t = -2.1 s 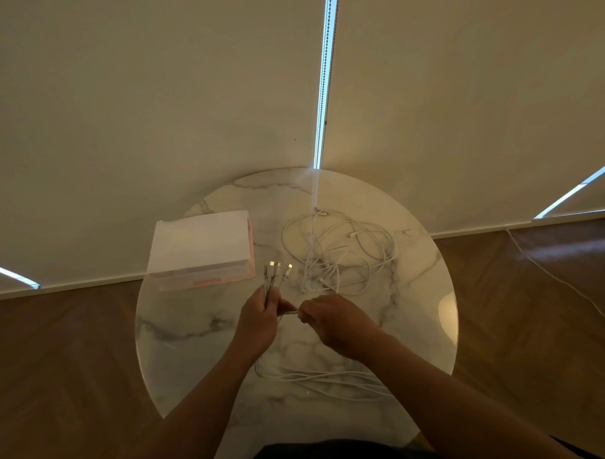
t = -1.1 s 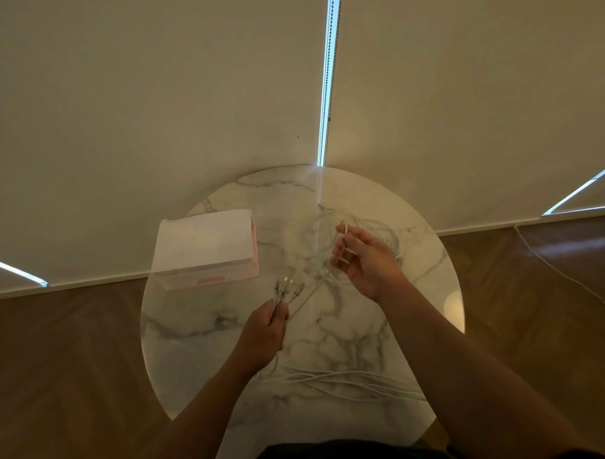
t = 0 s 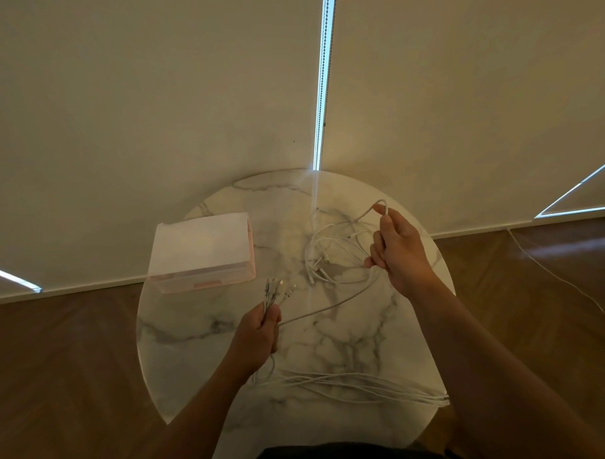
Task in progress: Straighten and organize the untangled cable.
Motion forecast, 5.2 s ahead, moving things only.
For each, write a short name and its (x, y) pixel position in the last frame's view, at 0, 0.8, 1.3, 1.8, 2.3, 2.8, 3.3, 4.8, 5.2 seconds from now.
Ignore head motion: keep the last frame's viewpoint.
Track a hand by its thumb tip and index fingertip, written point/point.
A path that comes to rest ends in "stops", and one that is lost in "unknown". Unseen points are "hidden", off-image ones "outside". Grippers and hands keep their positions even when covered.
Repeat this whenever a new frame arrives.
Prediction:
bundle of white cables: (288, 377) (290, 377) (286, 377) (284, 366) (271, 353) (274, 350) (282, 354) (276, 359) (272, 360)
left hand: (275, 306)/(276, 324) (276, 306)/(278, 322) (263, 298)/(273, 315) (246, 278)/(251, 297) (227, 271)/(239, 284) (213, 270)/(226, 281) (219, 277)/(230, 287) (230, 278)/(240, 289) (164, 296)/(175, 301)
right hand: (383, 217)/(369, 208) (379, 237)/(385, 195) (404, 326)/(410, 316) (333, 313)/(334, 323) (281, 352)/(278, 339) (310, 335)/(308, 338) (310, 361)/(322, 374) (293, 342)/(297, 359) (363, 361)/(376, 383)

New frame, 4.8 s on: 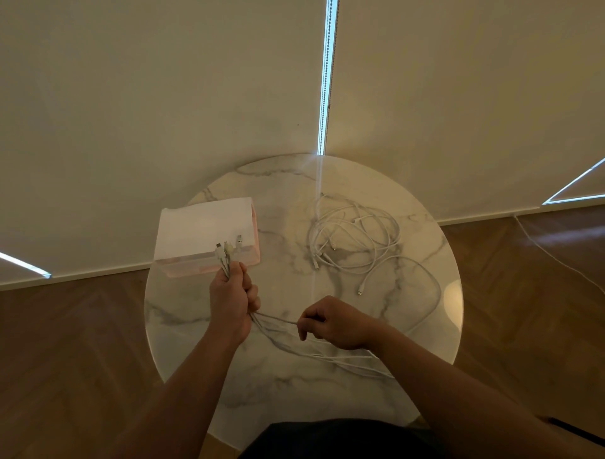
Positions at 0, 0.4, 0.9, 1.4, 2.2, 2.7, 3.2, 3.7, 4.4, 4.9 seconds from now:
bundle of white cables: (282, 339) (277, 340) (289, 350) (290, 348) (284, 346) (287, 343) (284, 340) (295, 340) (275, 317) (290, 343)
left hand: (235, 261)/(246, 271) (170, 278)/(181, 283) (255, 270)/(266, 286) (257, 271)/(264, 283) (180, 275)/(196, 281) (203, 266)/(218, 276) (212, 259)/(225, 270) (223, 255)/(234, 266) (193, 251)/(202, 258) (212, 267)/(233, 274)
right hand: (298, 322)/(302, 338) (367, 342)/(380, 363) (309, 316)/(318, 337) (320, 324)/(326, 343) (370, 355)/(383, 370) (414, 381)/(412, 346) (380, 321)/(377, 313) (385, 318)/(380, 312) (300, 338)/(320, 345) (344, 367)/(355, 353)

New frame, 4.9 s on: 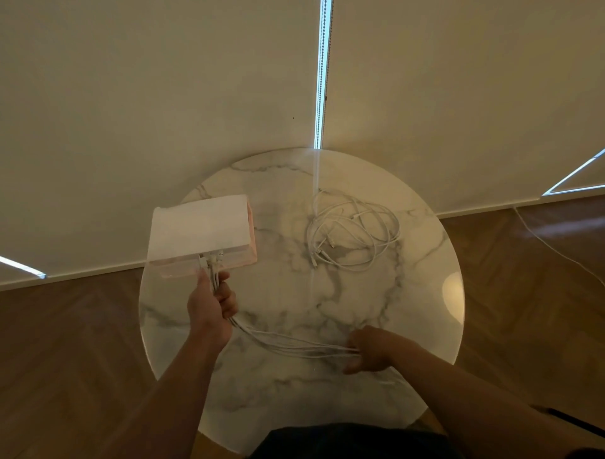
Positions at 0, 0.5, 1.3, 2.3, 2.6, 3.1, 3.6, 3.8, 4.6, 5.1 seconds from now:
bundle of white cables: (288, 345) (290, 342) (298, 342) (306, 351) (306, 351) (306, 351) (301, 356) (295, 355) stops
white charging cable: hidden (353, 224) (344, 222) (348, 202) (348, 219) (340, 249) (348, 261) (348, 261) (339, 244) (396, 280)
left hand: (206, 269)/(229, 277) (210, 274)/(220, 284) (222, 274)/(230, 284) (242, 272)/(248, 283) (243, 271)/(249, 282) (245, 271)/(251, 283) (244, 275)/(249, 286) (243, 275)/(249, 287) (247, 265)/(263, 275) (259, 265)/(264, 278)
right hand: (345, 368)/(355, 353) (336, 251)/(333, 251) (328, 219)/(325, 222) (351, 192)/(341, 183) (345, 205)/(330, 203) (345, 264)/(332, 264) (357, 303)/(356, 306) (322, 300)/(329, 307) (305, 270)/(293, 269) (305, 315)/(291, 320)

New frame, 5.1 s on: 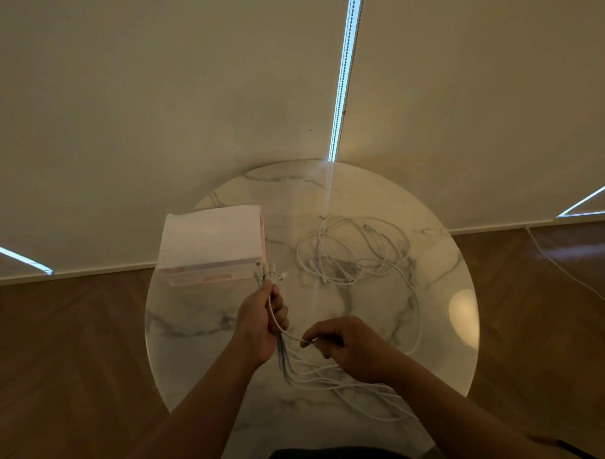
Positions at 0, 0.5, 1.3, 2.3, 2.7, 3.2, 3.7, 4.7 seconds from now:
bundle of white cables: (304, 379) (305, 376) (295, 372) (294, 368) (289, 364) (291, 373) (307, 393) (308, 392)
white charging cable: (414, 308) (420, 312) (413, 322) (414, 330) (388, 374) (408, 361) (335, 317) (336, 289)
left hand: (271, 281)/(276, 296) (273, 286)/(284, 289) (266, 280)/(275, 287) (242, 283)/(250, 291) (195, 303)/(196, 301) (184, 303)/(185, 305) (296, 288)/(303, 300) (284, 298)/(285, 313)
right hand: (317, 338)/(302, 342) (323, 346)/(310, 353) (287, 347)/(292, 364) (318, 358)/(320, 371) (394, 382)/(393, 392) (419, 365)/(414, 371) (334, 322)/(331, 326) (344, 286)/(339, 281)

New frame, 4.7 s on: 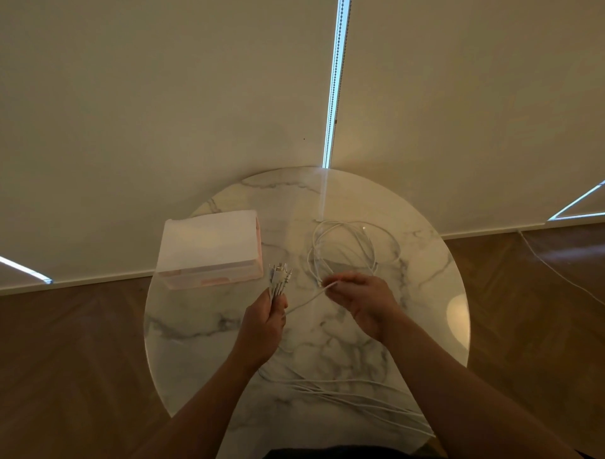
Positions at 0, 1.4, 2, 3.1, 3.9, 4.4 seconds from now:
bundle of white cables: (302, 386) (306, 387) (308, 387) (309, 387) (309, 390) (284, 366)
white charging cable: (329, 287) (374, 300) (385, 313) (384, 363) (339, 408) (346, 394)
left hand: (279, 297)/(280, 311) (278, 309)/(281, 322) (281, 307)/(284, 322) (284, 306)/(289, 319) (260, 287)/(271, 304) (245, 277)/(260, 288)
right hand: (336, 284)/(331, 279) (377, 243)/(369, 246) (381, 225)/(374, 248) (393, 263)/(378, 259) (380, 315)/(403, 287) (276, 338)/(270, 304)

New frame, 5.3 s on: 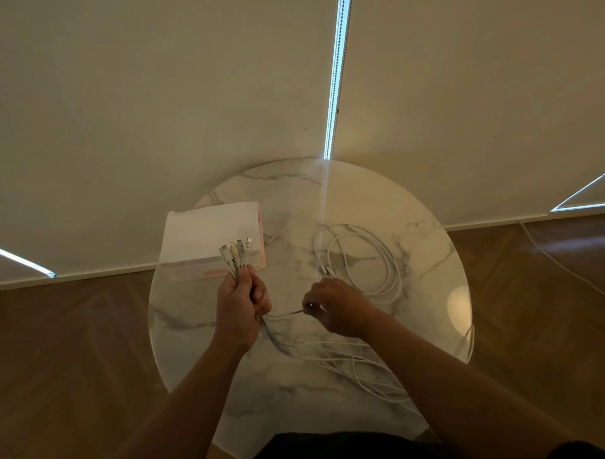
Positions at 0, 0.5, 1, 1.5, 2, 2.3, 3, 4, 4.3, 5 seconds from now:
bundle of white cables: (293, 353) (291, 354) (292, 350) (294, 347) (280, 330) (295, 331) (303, 353) (297, 350) (297, 351) (291, 336)
white charging cable: (352, 364) (348, 347) (364, 332) hidden hidden hidden hidden hidden hidden hidden
white charging cable: (361, 264) (361, 264) (361, 264) (361, 264) (361, 264) (361, 264) (359, 259) (356, 264) (357, 268) (367, 293)
left hand: (246, 267)/(257, 278) (230, 269)/(239, 276) (189, 274)/(195, 281) (199, 265)/(206, 273) (199, 261)/(203, 267) (214, 269)/(219, 275) (234, 275)/(256, 279) (269, 260)/(283, 279) (276, 266)/(285, 279) (258, 260)/(268, 269)
right hand: (305, 308)/(305, 309) (325, 317)/(324, 325) (381, 335)/(389, 354) (341, 344)/(334, 304) (298, 348)/(321, 360) (367, 364)/(381, 358) (357, 288)/(354, 286) (288, 289)/(291, 292) (289, 289)/(294, 299) (302, 327)/(313, 351)

